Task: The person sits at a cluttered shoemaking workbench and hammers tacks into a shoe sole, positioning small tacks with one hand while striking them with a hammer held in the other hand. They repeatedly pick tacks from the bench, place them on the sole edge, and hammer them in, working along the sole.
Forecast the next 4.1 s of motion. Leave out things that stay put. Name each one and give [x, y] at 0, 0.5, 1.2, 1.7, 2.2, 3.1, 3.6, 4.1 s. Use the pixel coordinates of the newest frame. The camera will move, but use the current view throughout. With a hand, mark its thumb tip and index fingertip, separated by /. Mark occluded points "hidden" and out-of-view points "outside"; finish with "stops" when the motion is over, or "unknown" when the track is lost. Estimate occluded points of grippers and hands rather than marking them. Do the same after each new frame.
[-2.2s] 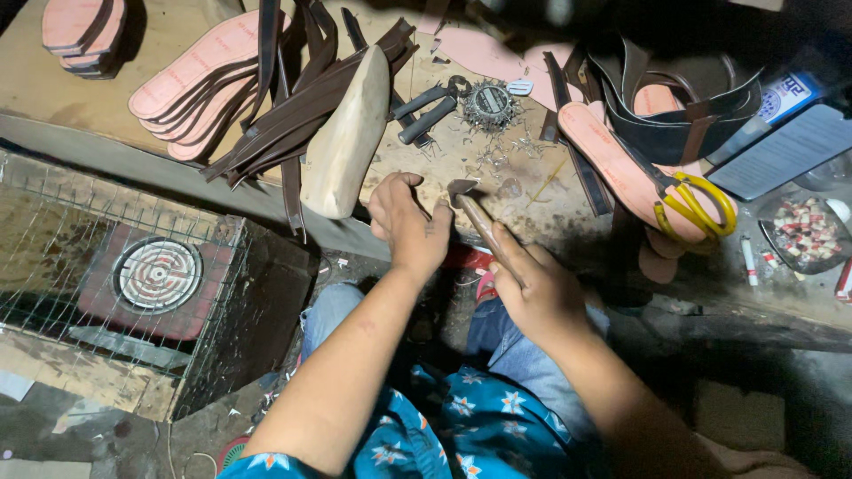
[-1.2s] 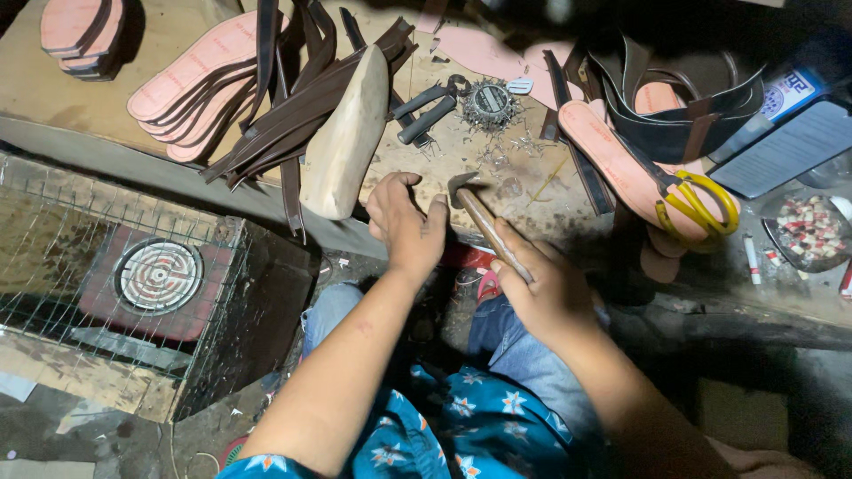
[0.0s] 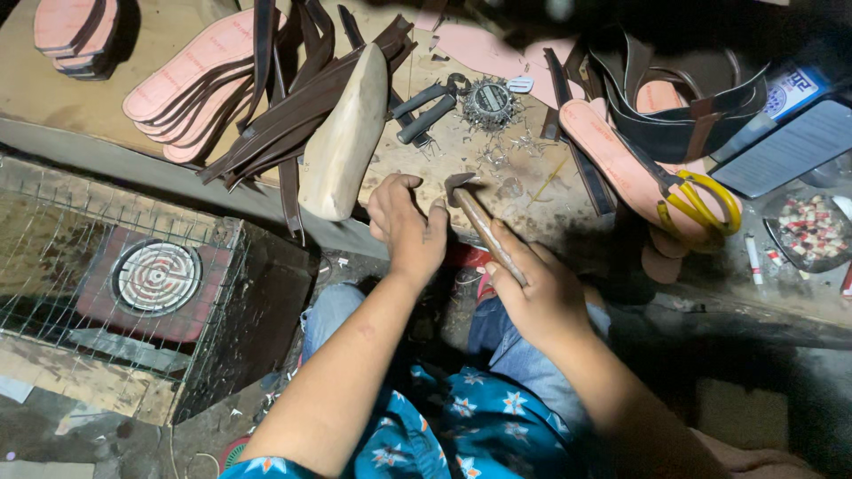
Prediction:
wooden-handled hammer: [485, 228] [507, 209] [549, 179] stops
left hand: [439, 209]/[416, 182] [438, 209]/[419, 185] [437, 201]/[436, 192] [441, 164]/[444, 154] [464, 140]/[467, 132] [472, 148]/[471, 148] [441, 168]/[445, 158] [462, 159]/[465, 150]
right hand: [493, 270]/[498, 226] [513, 251]/[531, 207] [544, 214]/[563, 192] stops

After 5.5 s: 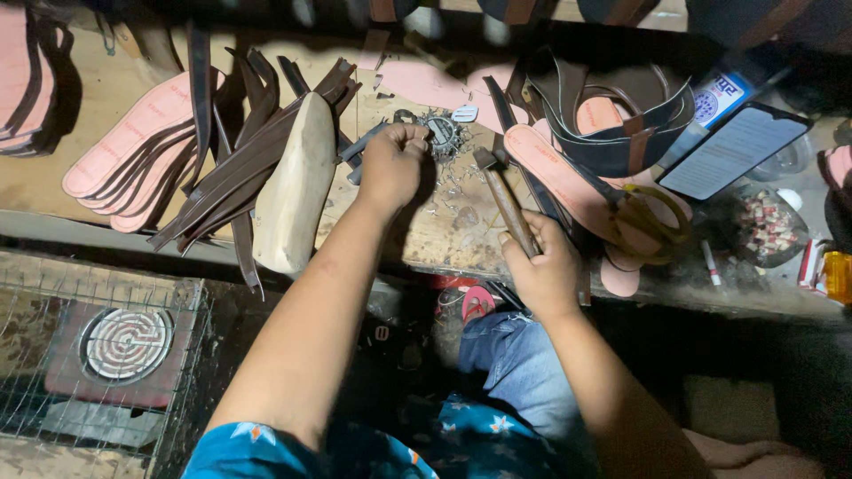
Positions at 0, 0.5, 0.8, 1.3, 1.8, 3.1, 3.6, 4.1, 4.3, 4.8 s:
wooden-handled hammer: [506, 202] [506, 202] [506, 201] [509, 198] [512, 197] [458, 261] [458, 262] [449, 265] stops
left hand: [428, 128]/[430, 127] [423, 142]/[428, 125] [411, 215]/[416, 209] [406, 249]/[417, 239] [400, 236]/[385, 208] [411, 231]/[376, 184] [410, 235]/[378, 185] stops
right hand: [504, 238]/[520, 217] [504, 237]/[521, 216] [505, 236]/[520, 217] [508, 232]/[527, 212] [513, 232]/[527, 210] [471, 303]/[474, 260] [471, 307]/[476, 264] [463, 309]/[466, 263] stops

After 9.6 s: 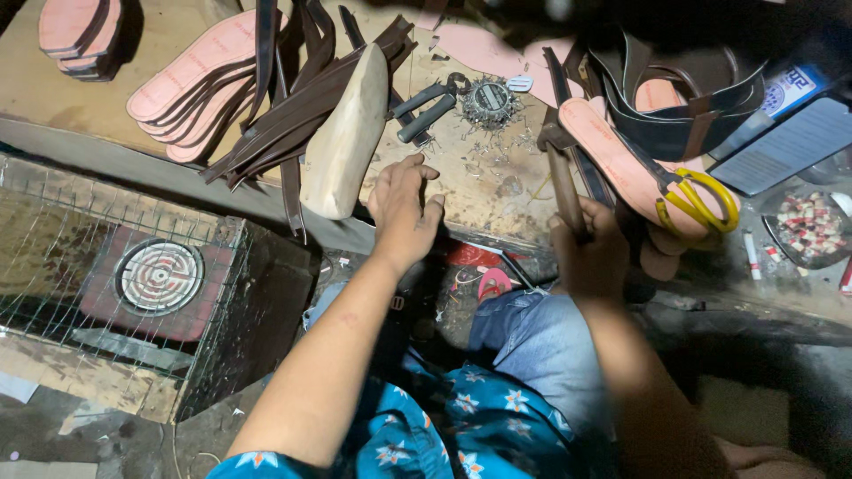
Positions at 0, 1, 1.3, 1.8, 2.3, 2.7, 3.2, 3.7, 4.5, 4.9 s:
left hand: [438, 202]/[432, 174] [404, 155]/[403, 146] [456, 172]/[459, 156] [448, 159]/[465, 151] [470, 187]/[481, 172] [473, 185]/[480, 172] [478, 189]/[488, 166] [471, 155]/[478, 150] [477, 166]/[486, 163] [462, 115]/[469, 109]

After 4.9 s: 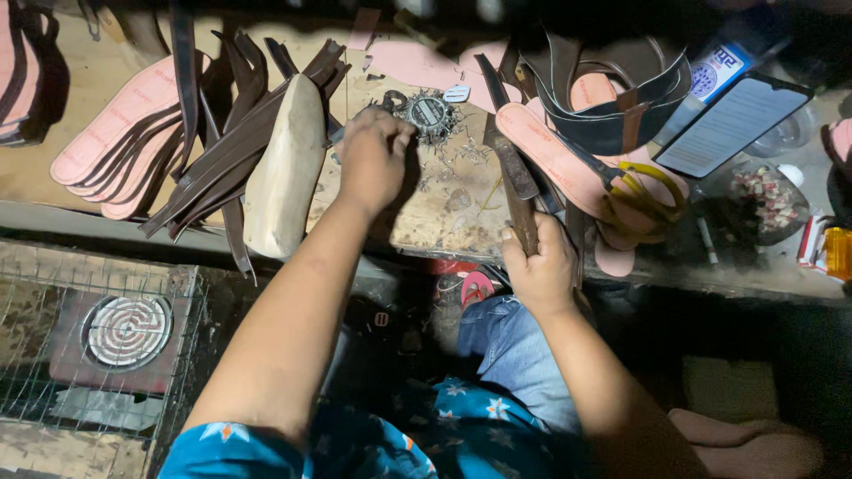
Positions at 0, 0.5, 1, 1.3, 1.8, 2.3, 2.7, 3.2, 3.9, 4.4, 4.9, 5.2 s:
left hand: [406, 131]/[412, 125] [418, 183]/[423, 179] [409, 153]/[419, 150] [401, 158]/[419, 148] [420, 116]/[415, 116] [412, 186]/[420, 183] [407, 120]/[411, 118] [398, 141]/[404, 136] [426, 185]/[442, 174] [429, 178]/[450, 167] [411, 183]/[415, 179] [404, 221]/[402, 214]

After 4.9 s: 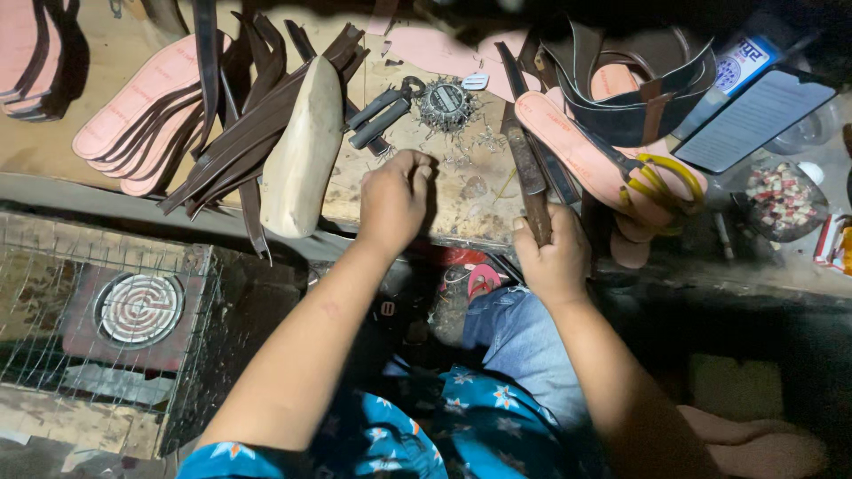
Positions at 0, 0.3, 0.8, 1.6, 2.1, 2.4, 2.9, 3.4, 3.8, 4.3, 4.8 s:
wooden-handled hammer: [531, 186] [533, 183] [532, 181] [462, 219] [469, 210] [467, 208] [460, 207] [462, 214] stops
left hand: [426, 170]/[430, 167] [418, 208]/[416, 201] [406, 203]/[398, 198] [413, 199]/[393, 185] stops
right hand: [518, 224]/[537, 214] [522, 220]/[541, 210] [524, 221]/[539, 212] [471, 257]/[479, 213] [476, 253]/[491, 205] [474, 249]/[487, 203] [473, 250]/[484, 203] [468, 256]/[476, 211] [468, 253]/[473, 210] [468, 255]/[477, 210] [469, 261]/[480, 215]

